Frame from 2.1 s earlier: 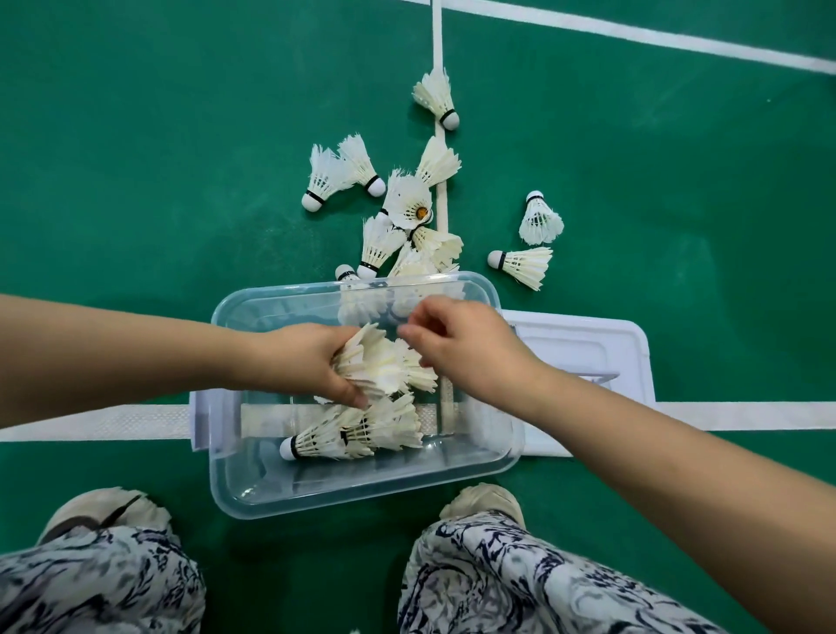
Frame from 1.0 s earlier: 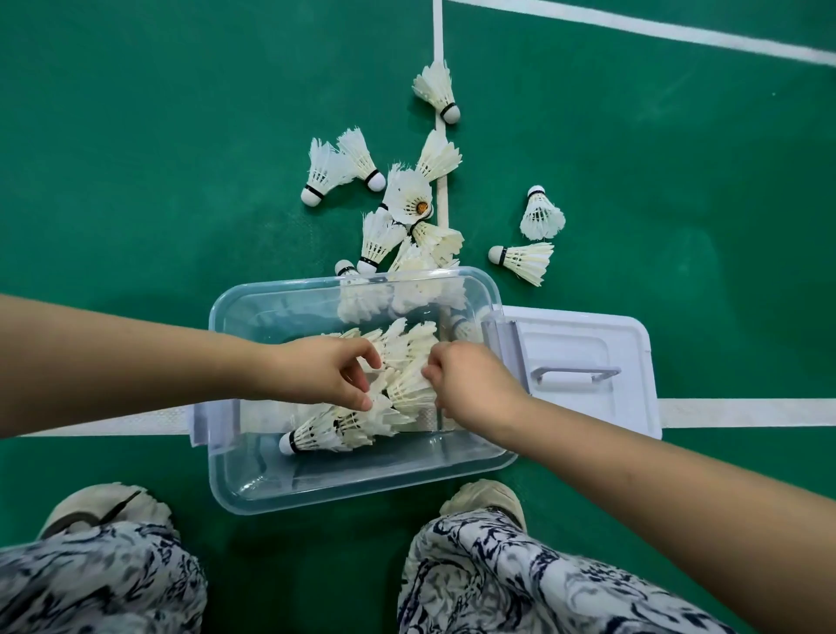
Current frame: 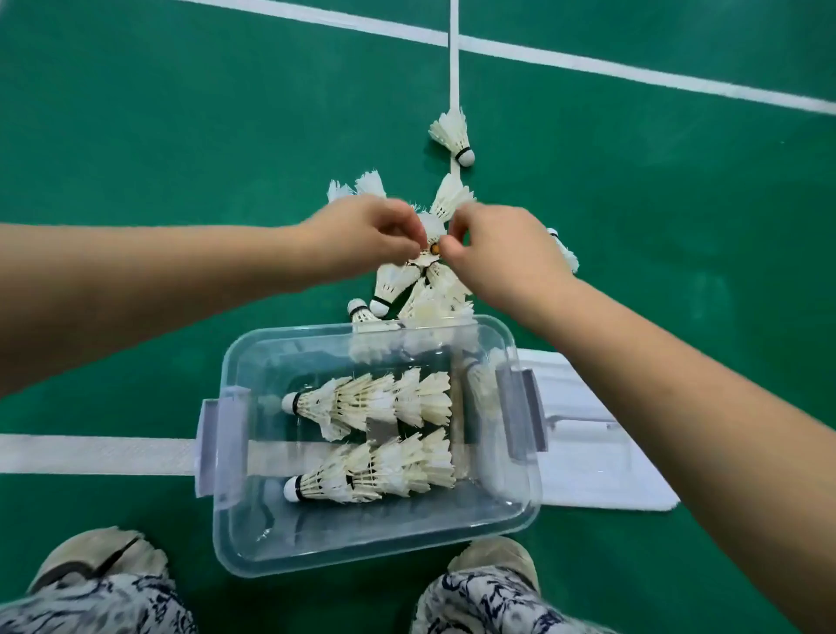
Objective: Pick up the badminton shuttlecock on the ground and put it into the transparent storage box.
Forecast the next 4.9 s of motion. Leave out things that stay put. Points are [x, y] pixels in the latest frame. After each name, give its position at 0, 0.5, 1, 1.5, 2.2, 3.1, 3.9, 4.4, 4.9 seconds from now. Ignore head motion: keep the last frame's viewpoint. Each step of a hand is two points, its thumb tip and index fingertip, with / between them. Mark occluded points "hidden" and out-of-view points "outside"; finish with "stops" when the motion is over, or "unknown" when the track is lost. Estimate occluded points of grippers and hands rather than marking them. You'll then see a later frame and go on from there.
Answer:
white feather shuttlecock: [340, 193] [340, 193] [340, 193] [347, 214] [334, 151] [381, 421] [404, 414] [420, 420] [421, 414]
white feather shuttlecock: [371, 186] [371, 186] [371, 186] [385, 211] [395, 134] [467, 334] [438, 297] stops
white feather shuttlecock: [403, 244] [403, 244] [403, 244] [408, 237] [421, 199] [438, 373] [418, 349] stops
white feather shuttlecock: [430, 233] [430, 233] [414, 242] [424, 242] [444, 232] [495, 399] [471, 373] stops
left hand: [422, 252]/[430, 252] [346, 203]/[362, 151] [356, 206]/[382, 176] [361, 205]/[383, 201] [359, 128]/[384, 114] [420, 330]/[459, 309] [375, 417]/[384, 409] [403, 448]/[417, 431] [427, 410]/[412, 400]
right hand: [447, 230]/[453, 238] [435, 234]/[410, 196] [431, 229]/[405, 218] [451, 234]/[413, 215] [461, 203]/[446, 122] [481, 373]/[463, 313] [466, 347]/[454, 324] [465, 346]/[449, 319] [459, 349]/[447, 324]

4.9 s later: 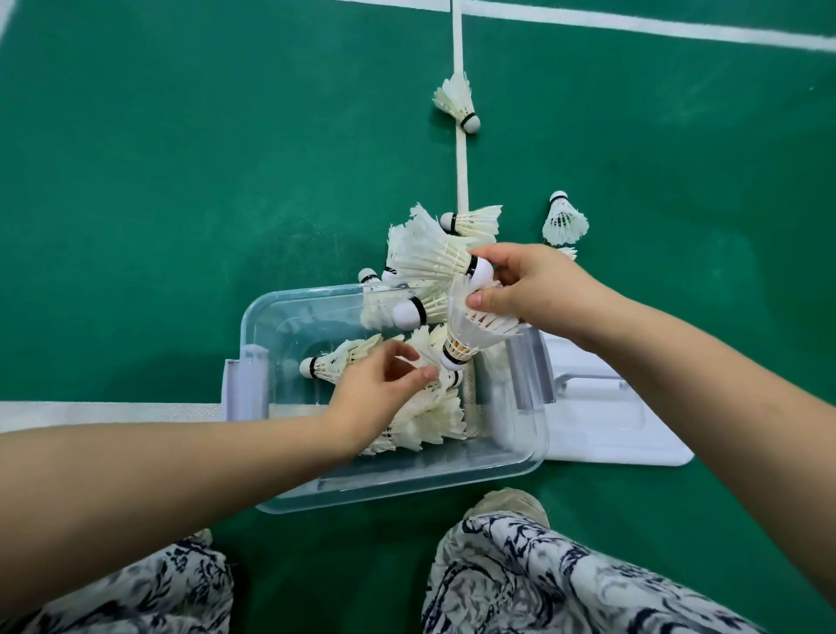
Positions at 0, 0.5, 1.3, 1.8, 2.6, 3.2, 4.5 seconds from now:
white feather shuttlecock: [428, 366] [435, 372] [438, 377] [441, 377] stops
white feather shuttlecock: [438, 251] [431, 264] [433, 275] [425, 316] [409, 376] [419, 379] [423, 378]
white feather shuttlecock: [422, 310] [419, 320] [423, 331] [421, 364] [441, 333] [436, 343] [361, 388]
white feather shuttlecock: [475, 322] [471, 333] [475, 342] [474, 370] [483, 342] [479, 349] [488, 348]
left hand: [435, 366]/[421, 358] [442, 391]/[439, 351] [456, 403]/[441, 357] [402, 340]/[387, 307] [407, 379]/[386, 391] [423, 397]/[395, 398] [365, 356]/[350, 370]
right hand: [463, 302]/[451, 279] [457, 308]/[445, 263] [461, 318]/[447, 277] [455, 351]/[435, 312] [469, 318]/[456, 277] [462, 327]/[447, 280] [481, 337]/[469, 299]

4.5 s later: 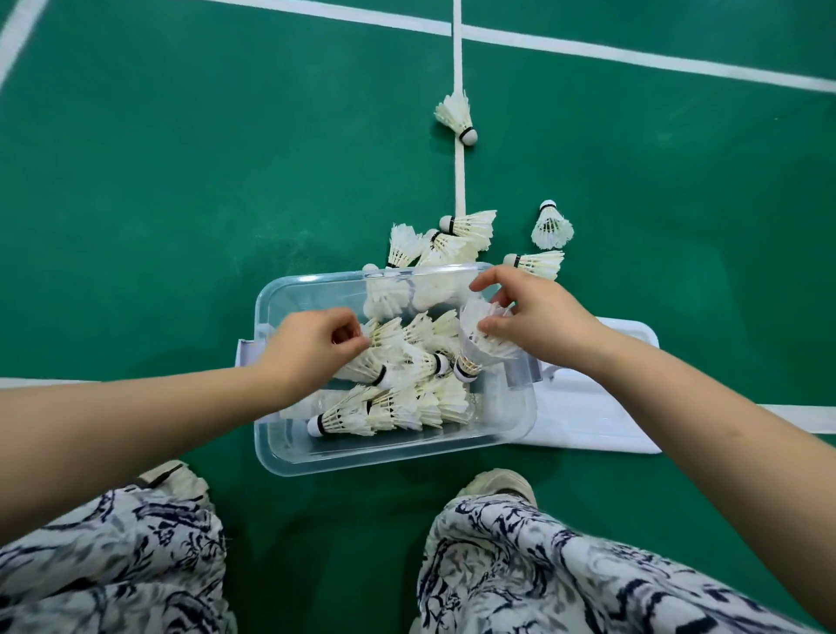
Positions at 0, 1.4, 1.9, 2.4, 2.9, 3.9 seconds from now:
white feather shuttlecock: [366, 367] [393, 369] stops
white feather shuttlecock: [483, 335] [475, 359] [436, 356] [349, 362] [373, 372] [370, 372]
left hand: [371, 337]/[357, 348] [399, 335]/[370, 310] [421, 374]/[410, 373] [336, 343]/[331, 356] [361, 361]/[355, 370] [433, 250]/[420, 210]
right hand: [477, 320]/[468, 286] [469, 332]/[455, 321] [435, 323]/[433, 327] [443, 313]/[441, 325] [448, 321]/[445, 331] [461, 257]/[477, 213]

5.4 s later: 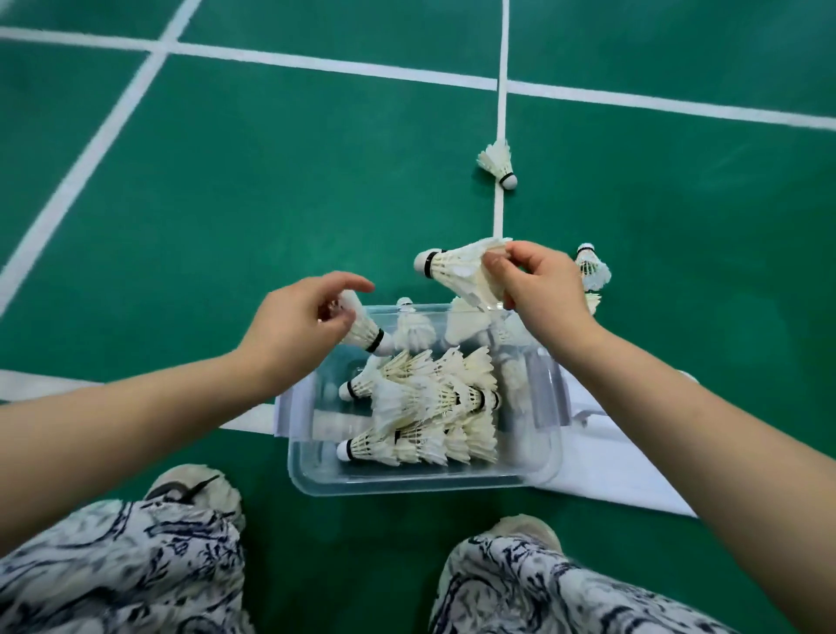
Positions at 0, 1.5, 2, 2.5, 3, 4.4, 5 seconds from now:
white feather shuttlecock: [363, 327] [350, 414] stops
cream feather shuttlecock: [460, 268] [409, 358] [391, 351] [355, 354] [358, 367] hidden hidden
cream feather shuttlecock: [481, 284] [399, 342] [361, 298] [352, 310] [350, 328] [375, 350] [382, 362]
left hand: [350, 307]/[375, 289] [393, 378]/[412, 311] [361, 316]/[380, 256] [354, 327]/[372, 274] [354, 344]/[369, 296] [356, 339]/[384, 321] [361, 367]/[385, 358]
right hand: [485, 254]/[482, 272] [406, 342]/[404, 364] [416, 349]/[396, 345] [392, 358]/[388, 363] [382, 344]/[389, 315] [369, 350]/[378, 349] [387, 368]/[386, 349]

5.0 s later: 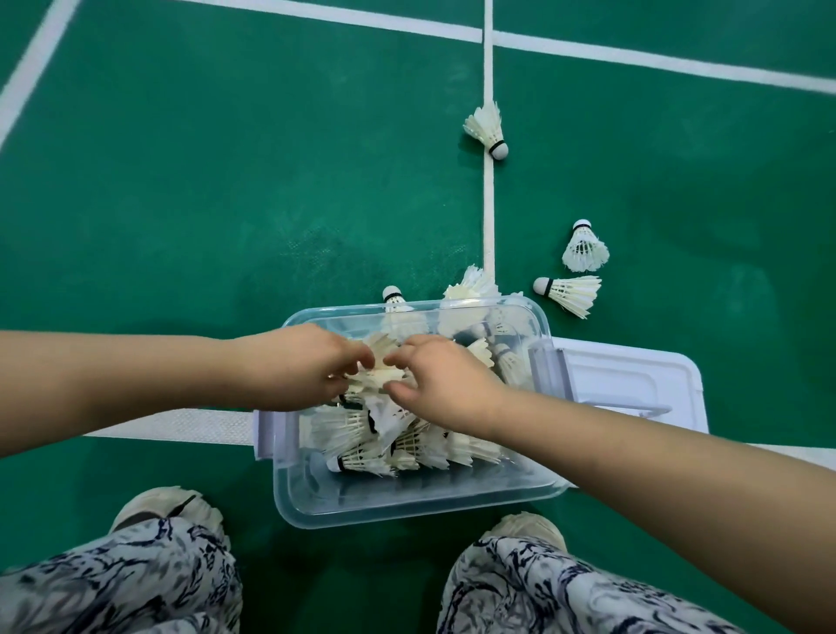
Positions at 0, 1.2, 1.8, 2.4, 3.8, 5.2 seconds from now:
cream feather shuttlecock: [374, 366] [357, 367] stops
cream feather shuttlecock: [470, 293] [463, 305] [459, 246] [368, 271] [405, 340] [396, 363]
left hand: [353, 379]/[378, 364] [388, 266]/[401, 271] [413, 262]/[424, 211] [371, 303]/[367, 261] [416, 381]/[413, 329] [475, 257]/[483, 246]
right hand: [382, 377]/[378, 352] [455, 296]/[458, 284] [466, 223]/[471, 222] [425, 326]/[415, 324] [420, 360]/[419, 358] [546, 252]/[538, 246]

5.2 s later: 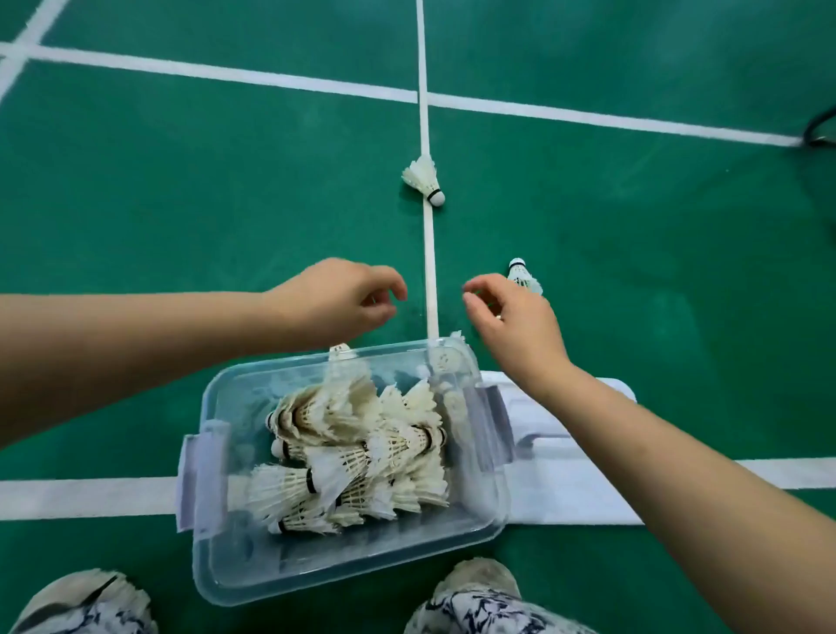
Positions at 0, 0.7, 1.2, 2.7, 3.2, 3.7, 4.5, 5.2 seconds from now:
white feather shuttlecock: [448, 354] [448, 354] [455, 335] [317, 329] [301, 436] [291, 530] [306, 526] [306, 526]
cream feather shuttlecock: [496, 321] [496, 321] [485, 293] [372, 395] stops
left hand: [396, 303]/[406, 292] [462, 332]/[456, 319] [460, 323]/[457, 304] [324, 350]/[311, 333] [304, 480]/[283, 451] [278, 488]/[296, 464] [308, 324]/[316, 333] [337, 328]/[327, 345]
right hand: [466, 294]/[461, 288] [457, 318]/[462, 336] [461, 312]/[465, 327] [389, 407]/[373, 412] [326, 437]/[337, 447] [312, 541]/[323, 567] [345, 351]/[338, 367] [337, 342]/[360, 350]

